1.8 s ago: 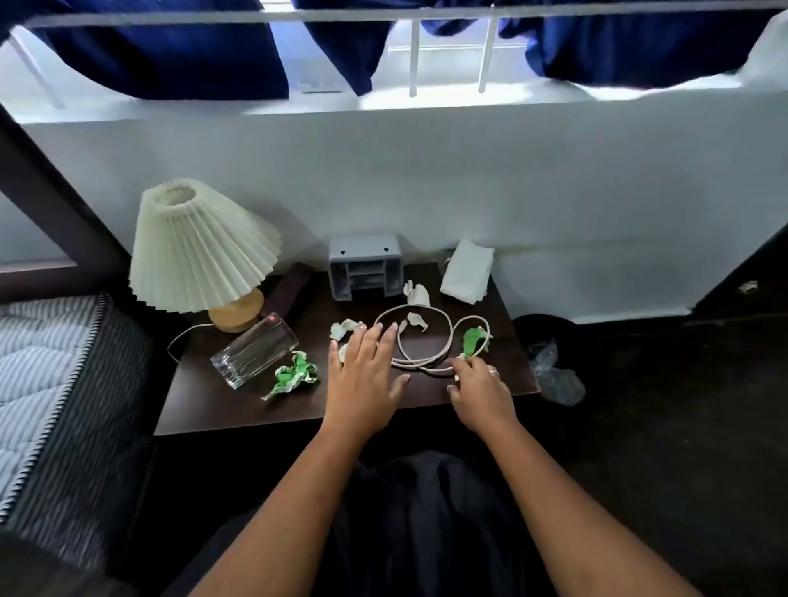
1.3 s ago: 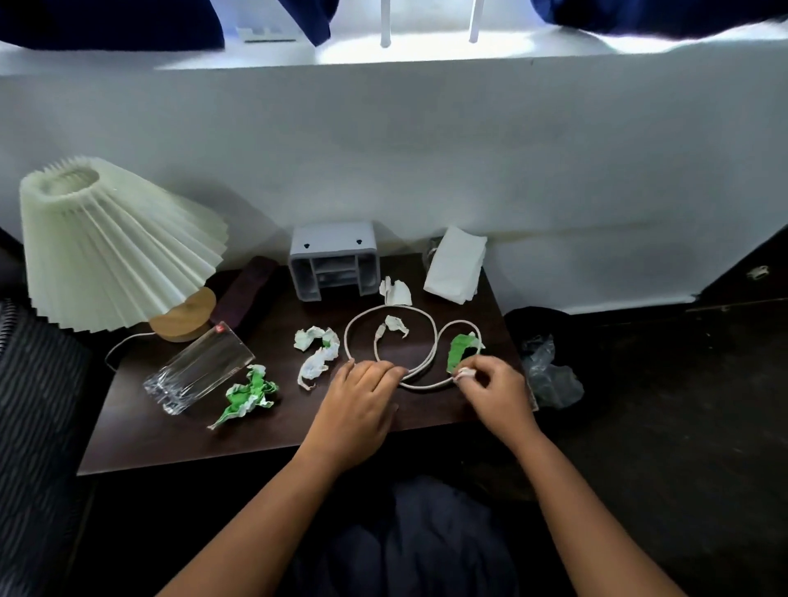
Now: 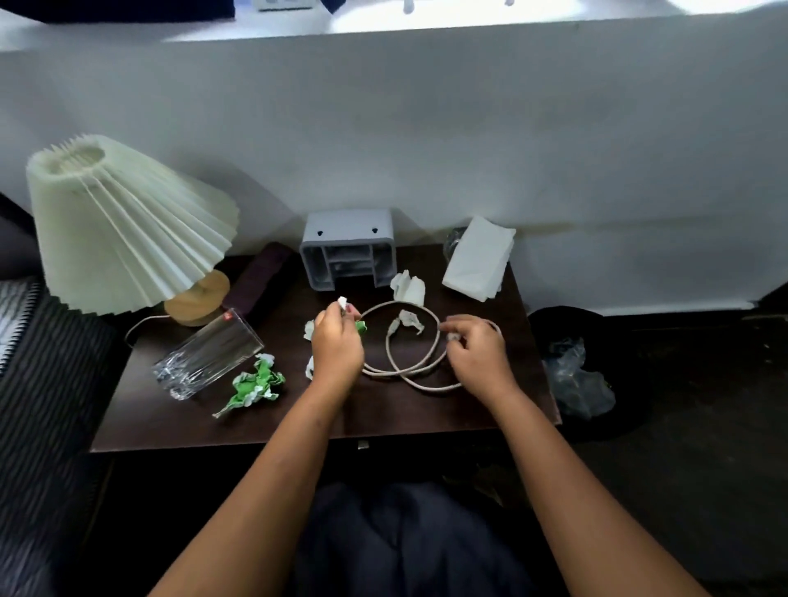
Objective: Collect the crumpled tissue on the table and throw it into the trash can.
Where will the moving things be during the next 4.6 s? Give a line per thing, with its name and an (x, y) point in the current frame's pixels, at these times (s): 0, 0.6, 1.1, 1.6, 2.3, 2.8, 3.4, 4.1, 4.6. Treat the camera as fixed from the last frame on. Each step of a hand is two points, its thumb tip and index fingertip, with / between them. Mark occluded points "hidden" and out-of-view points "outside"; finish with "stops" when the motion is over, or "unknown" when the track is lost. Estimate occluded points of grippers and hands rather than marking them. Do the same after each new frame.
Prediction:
green and white crumpled tissue: (252, 385) (252, 385) (252, 385) (252, 385) (264, 379) (247, 348) (381, 353) (601, 369) (598, 379)
curled white crumpled tissue: (311, 348) (333, 313) (340, 331) (275, 327) hidden hidden hidden hidden hidden
white crumpled tissue: (408, 288) (404, 287) (400, 286) (362, 299) (284, 377) hidden hidden hidden hidden
left hand: (345, 313)/(362, 321) (323, 329)/(322, 297) (348, 334)/(333, 333) (278, 303)/(272, 311) (261, 378)/(252, 367) (257, 351)/(269, 343) (400, 341)/(422, 352) (596, 347)/(592, 356) (600, 365)/(593, 363)
right hand: (455, 340)/(439, 329) (439, 298)/(416, 286) (412, 292)/(415, 288) (380, 293)/(384, 280) (283, 361)/(284, 356) (254, 352)/(234, 352) (408, 325)/(378, 351) (616, 353)/(603, 353) (640, 368)/(606, 365)

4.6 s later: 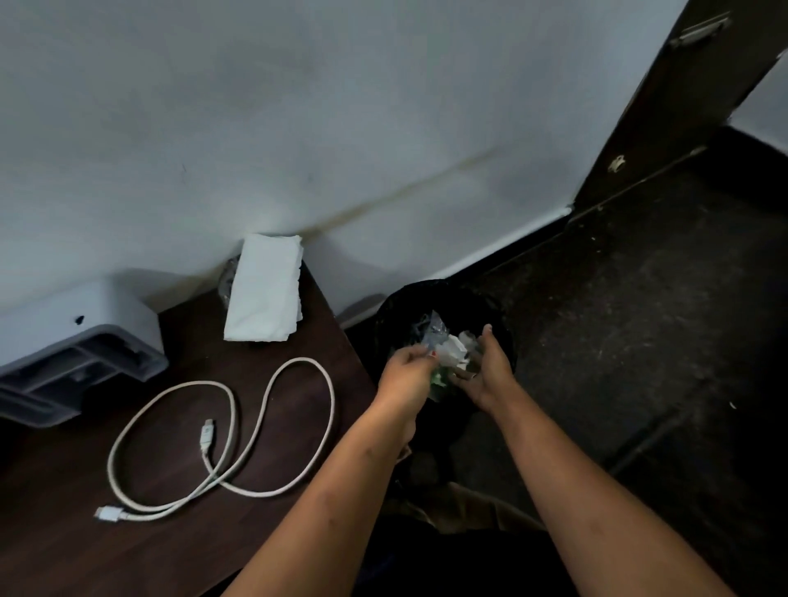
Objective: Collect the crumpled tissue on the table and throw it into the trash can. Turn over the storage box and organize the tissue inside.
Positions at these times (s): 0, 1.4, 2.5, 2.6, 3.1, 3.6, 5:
gray storage box: (71, 353) (71, 353) outside outside outside outside outside
folded white tissue stack: (265, 288) (265, 288) (265, 288) (265, 288) (265, 288) (262, 283) outside
left hand: (435, 352)/(433, 349) outside outside outside outside outside outside
right hand: (483, 328)/(454, 337) outside (83, 332)/(94, 315) (74, 321)/(83, 318) (112, 324)/(130, 317) (264, 298)/(279, 279) (8, 473)/outside

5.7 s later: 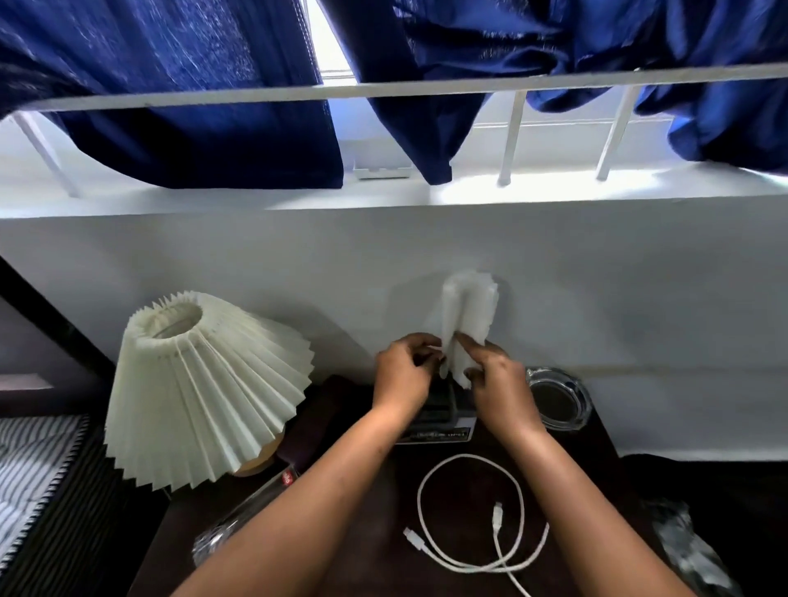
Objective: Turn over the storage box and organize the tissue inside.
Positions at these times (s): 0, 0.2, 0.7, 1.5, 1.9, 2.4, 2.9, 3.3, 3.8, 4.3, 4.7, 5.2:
folded white tissue stack: (468, 322) (479, 326) (466, 342) (436, 315) (431, 348) (421, 350) (424, 357) (433, 362) (432, 348) (425, 353) (436, 361) (441, 345)
left hand: (439, 355)/(446, 346) (455, 351)/(458, 340) (440, 360)/(448, 335) (417, 326)/(419, 317) (417, 352)/(406, 351) (410, 376)/(405, 358) (409, 371)/(403, 344) (409, 374)/(407, 337) (410, 351)/(413, 325) (415, 381)/(411, 355) (412, 387)/(412, 348) (417, 376)/(413, 335)
right hand: (485, 376)/(458, 331) (493, 390)/(478, 336) (457, 403)/(462, 359) (458, 350)/(433, 321) (460, 372)/(433, 360) (458, 382)/(427, 364) (443, 384)/(427, 374) (453, 388)/(435, 386) (446, 369)/(453, 325) (441, 378)/(435, 356) (435, 391)/(450, 368) (438, 377)/(449, 366)

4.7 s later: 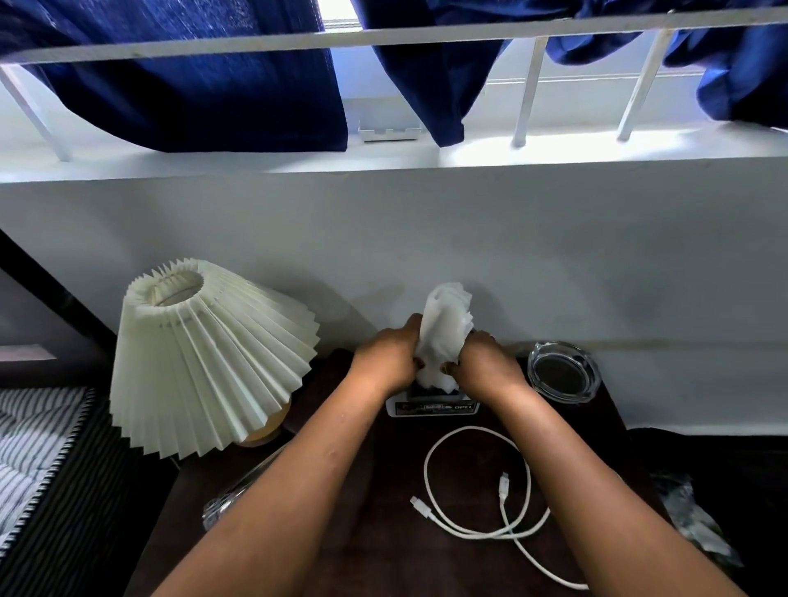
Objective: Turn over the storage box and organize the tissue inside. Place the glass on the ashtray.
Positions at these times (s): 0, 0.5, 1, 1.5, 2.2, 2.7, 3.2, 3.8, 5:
folded white tissue stack: (443, 334) (449, 317) (431, 322) (437, 329) (433, 336) stops
clear drinking glass: (234, 495) (234, 495) (234, 495) (234, 495) (234, 495) (234, 495) (234, 495) (272, 494) (496, 411)
left hand: (419, 359)/(419, 320) (425, 348)/(420, 307) (419, 344)/(413, 325) (421, 352)/(410, 330) (419, 346)/(411, 344) (422, 338)/(405, 332) (383, 420)/(371, 399) (283, 535)/(231, 472) (493, 466)/(463, 391)
right hand: (442, 363)/(458, 341) (446, 350)/(457, 339) (450, 352)/(453, 331) (451, 346)/(467, 337) (444, 339)/(448, 330) (450, 335)/(448, 322) (422, 365)/(433, 336) (314, 495)/(329, 443) (461, 446)/(494, 398)

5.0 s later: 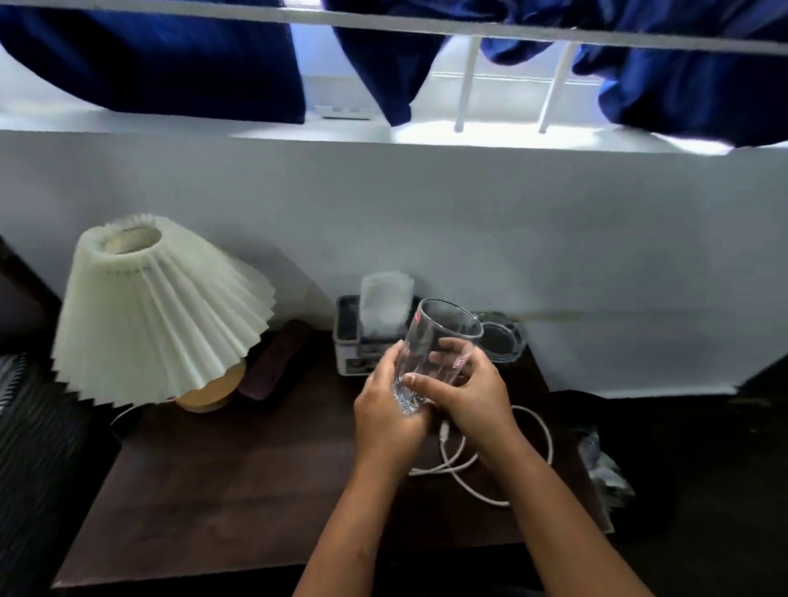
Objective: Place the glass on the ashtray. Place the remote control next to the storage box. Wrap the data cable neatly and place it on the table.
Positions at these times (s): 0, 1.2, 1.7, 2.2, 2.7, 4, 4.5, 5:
clear drinking glass: (433, 354) (502, 316) stops
dark maroon oblong case (remote): (276, 361) (276, 361) (276, 361) (281, 337) (283, 344) (305, 356) (300, 375) (300, 375)
white data cable: (474, 465) (474, 465) (474, 465) (474, 465) (474, 465) (474, 465) (465, 451) (463, 550)
left hand: (431, 400)/(406, 340) (471, 390)/(464, 342) (380, 402)/(382, 379) (291, 395)/(270, 344) (280, 365)/(274, 360) (293, 375)/(278, 365) (366, 430)/(367, 402) (401, 455)/(397, 475)
right hand: (403, 384)/(432, 345) (477, 333)/(512, 313) (450, 351)/(468, 341) (302, 406)/(301, 395) (292, 366)/(294, 358) (323, 389)/(322, 386) (402, 483)/(407, 452) (417, 442)/(408, 438)

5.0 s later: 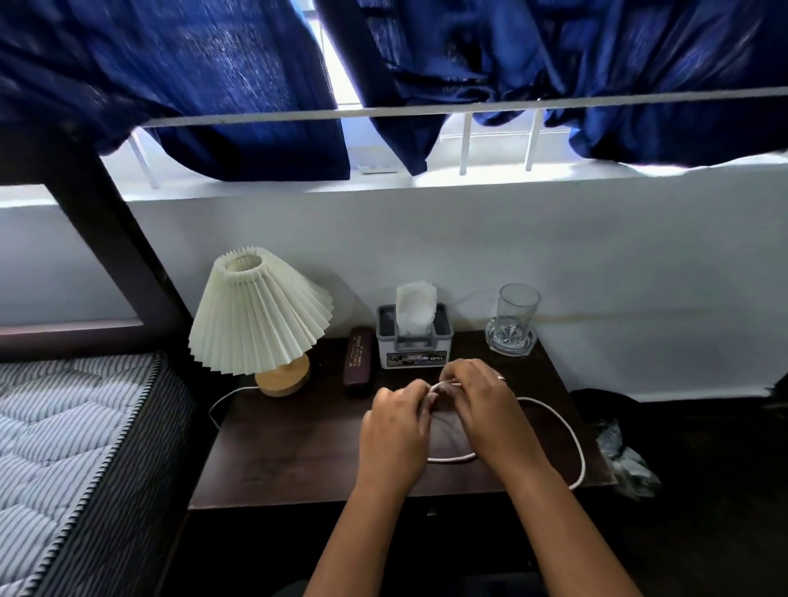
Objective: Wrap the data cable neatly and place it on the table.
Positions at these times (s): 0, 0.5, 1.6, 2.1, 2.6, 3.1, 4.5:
white data cable: (474, 433) (435, 417) (446, 357) (399, 358) (433, 358) (361, 356) (410, 378)
left hand: (433, 391)/(431, 407) (313, 327)/(320, 306) (403, 329)/(429, 314) (402, 352)/(409, 348) (424, 338)/(460, 340) (354, 329)/(341, 311) (427, 386)/(432, 397)
right hand: (444, 383)/(437, 382) (393, 374)/(394, 380) (455, 386)/(462, 394) (412, 385)/(421, 380) (461, 340)/(459, 348) (399, 385)/(410, 390) (437, 381)/(444, 371)

